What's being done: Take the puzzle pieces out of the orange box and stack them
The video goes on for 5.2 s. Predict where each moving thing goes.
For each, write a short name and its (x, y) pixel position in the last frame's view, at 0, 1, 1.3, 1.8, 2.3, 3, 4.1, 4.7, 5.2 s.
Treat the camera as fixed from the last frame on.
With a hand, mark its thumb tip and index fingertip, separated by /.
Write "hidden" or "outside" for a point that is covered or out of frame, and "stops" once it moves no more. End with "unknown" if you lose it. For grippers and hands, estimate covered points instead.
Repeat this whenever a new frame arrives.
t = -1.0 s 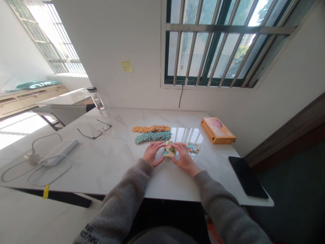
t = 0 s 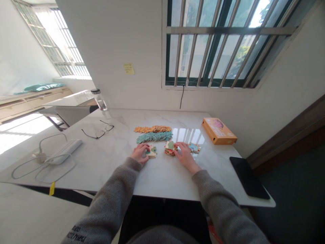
green and cream puzzle piece: (170, 145) (170, 146) (160, 150) (145, 171) stops
orange and grey puzzle piece: hidden hidden (170, 146) (170, 146) (169, 147) (153, 151) (154, 152) (154, 152) hidden
left hand: (147, 156)/(149, 152) (166, 150)/(168, 148) (157, 155)/(158, 152) (139, 176)/(142, 173) (160, 155)/(163, 148) (151, 155)/(151, 151) (152, 159)/(159, 149) (152, 159)/(158, 152) (165, 153)/(168, 145)

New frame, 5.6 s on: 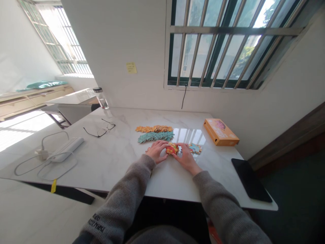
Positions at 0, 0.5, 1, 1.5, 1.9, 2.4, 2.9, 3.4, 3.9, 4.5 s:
red and yellow puzzle piece: (172, 149) (171, 150) (171, 149) (188, 144) (194, 148) stops
yellow striped puzzle piece with red edge: hidden hidden hidden (173, 147) (173, 147) (172, 147) (172, 148) (168, 150) (151, 151) (152, 151)
left hand: (167, 155)/(171, 146) (165, 154)/(168, 149) (164, 155)/(165, 150) (161, 150)/(164, 144) (161, 148)/(163, 149) (161, 149)/(164, 150) (164, 152)/(166, 147) (163, 155)/(166, 150) (145, 155)/(148, 150) (147, 157)/(150, 153)
right hand: (173, 153)/(175, 145) (174, 154)/(175, 144) (173, 154)/(173, 143) (189, 147)/(190, 143) (195, 150)/(195, 148) (174, 151)/(173, 147) (175, 153)/(174, 146) (174, 154)/(174, 146) (181, 150)/(178, 146) (178, 151)/(176, 148)

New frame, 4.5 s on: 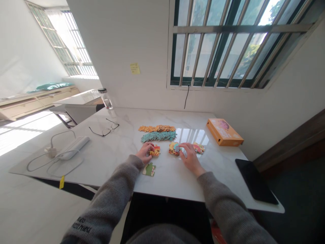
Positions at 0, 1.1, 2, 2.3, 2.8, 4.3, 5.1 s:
blue, grey and yellow puzzle piece: (175, 146) (172, 148) (199, 147) (199, 147) (199, 147) hidden hidden
yellow and blue patterned puzzle piece: hidden hidden (175, 147) (174, 148) (175, 148) (198, 147) (198, 147)
yellow and cream puzzle piece: hidden hidden hidden hidden hidden (176, 147) (168, 152)
left hand: (150, 156)/(153, 152) (162, 154)/(166, 146) (150, 148)/(152, 146) (150, 149)/(153, 147) (152, 149)/(154, 147) (158, 152)/(161, 149) (163, 157)/(166, 148)
right hand: (181, 151)/(178, 147) (179, 155)/(178, 147) (183, 150)/(182, 147) (174, 151)/(176, 148) (176, 153)/(175, 146) (179, 152)/(179, 147) (170, 160)/(169, 151)

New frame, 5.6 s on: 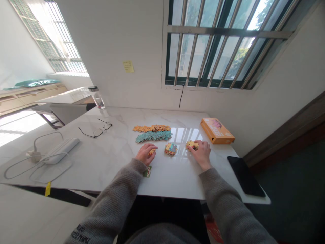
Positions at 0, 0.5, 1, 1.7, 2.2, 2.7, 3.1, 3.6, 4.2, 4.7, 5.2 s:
teal, yellow and grey puzzle piece: (171, 148) (171, 148) (166, 151) (150, 149) (150, 150) (149, 150) (149, 151) (148, 151) (151, 151) (154, 150) (153, 149)
left hand: (155, 152)/(158, 149) (154, 153)/(158, 149) (158, 157)/(160, 149) (147, 154)/(148, 148) (147, 155)/(147, 149) (148, 157)/(151, 149) (148, 157)/(151, 150) (149, 157)/(150, 150) (149, 159)/(157, 145) (150, 158)/(159, 149) (147, 158)/(157, 148)
right hand: (190, 145)/(195, 143) (173, 151)/(174, 147) (169, 157)/(167, 150) (175, 151)/(172, 146) (174, 151)/(172, 148) (170, 154)/(166, 152) (158, 159)/(156, 153) (153, 157)/(152, 153) (171, 148)/(169, 143) (176, 148)/(174, 142) (171, 152)/(172, 144)

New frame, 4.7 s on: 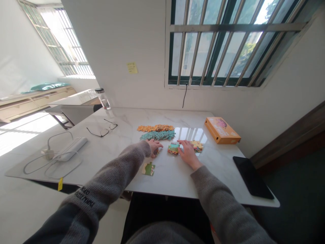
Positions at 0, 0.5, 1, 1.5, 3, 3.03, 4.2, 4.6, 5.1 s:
teal and green puzzle piece: (174, 146) (174, 146) (171, 148) (154, 145) hidden hidden (151, 149) stops
teal and orange puzzle piece: hidden hidden hidden (173, 147) (162, 154) (162, 154) (149, 168) (142, 162) (149, 169)
left hand: (154, 157)/(163, 149) (151, 157)/(161, 148) (165, 156)/(170, 144) (149, 152)/(154, 145) (159, 159)/(162, 151) (159, 160)/(162, 152) (143, 174)/(146, 169) (138, 168)/(138, 163) (142, 174)/(145, 169)
right hand: (179, 148)/(177, 142) (175, 151)/(175, 144) (172, 153)/(172, 145) (174, 150)/(172, 143) (165, 160)/(165, 149) (165, 160)/(164, 150) (175, 151)/(172, 145) stops

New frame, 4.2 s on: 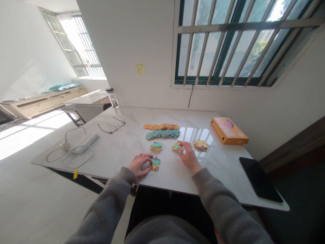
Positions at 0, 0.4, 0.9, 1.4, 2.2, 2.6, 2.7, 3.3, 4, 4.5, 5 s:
teal and orange puzzle piece: (155, 163) (149, 157) (155, 164) (157, 163) (154, 161) stops
green and yellow puzzle piece: (177, 146) (177, 146) (177, 146) (177, 146) (177, 146) (179, 145) (180, 145) (174, 147) (156, 144) stops
left hand: (148, 169)/(152, 165) (144, 163)/(145, 159) (147, 169)/(151, 164) (160, 173)/(161, 168) (154, 167)/(156, 164) (158, 156)/(160, 155) (159, 154)/(161, 154) (171, 155)/(173, 146) (154, 148)/(158, 142) (153, 150)/(157, 146) (154, 151)/(157, 147)

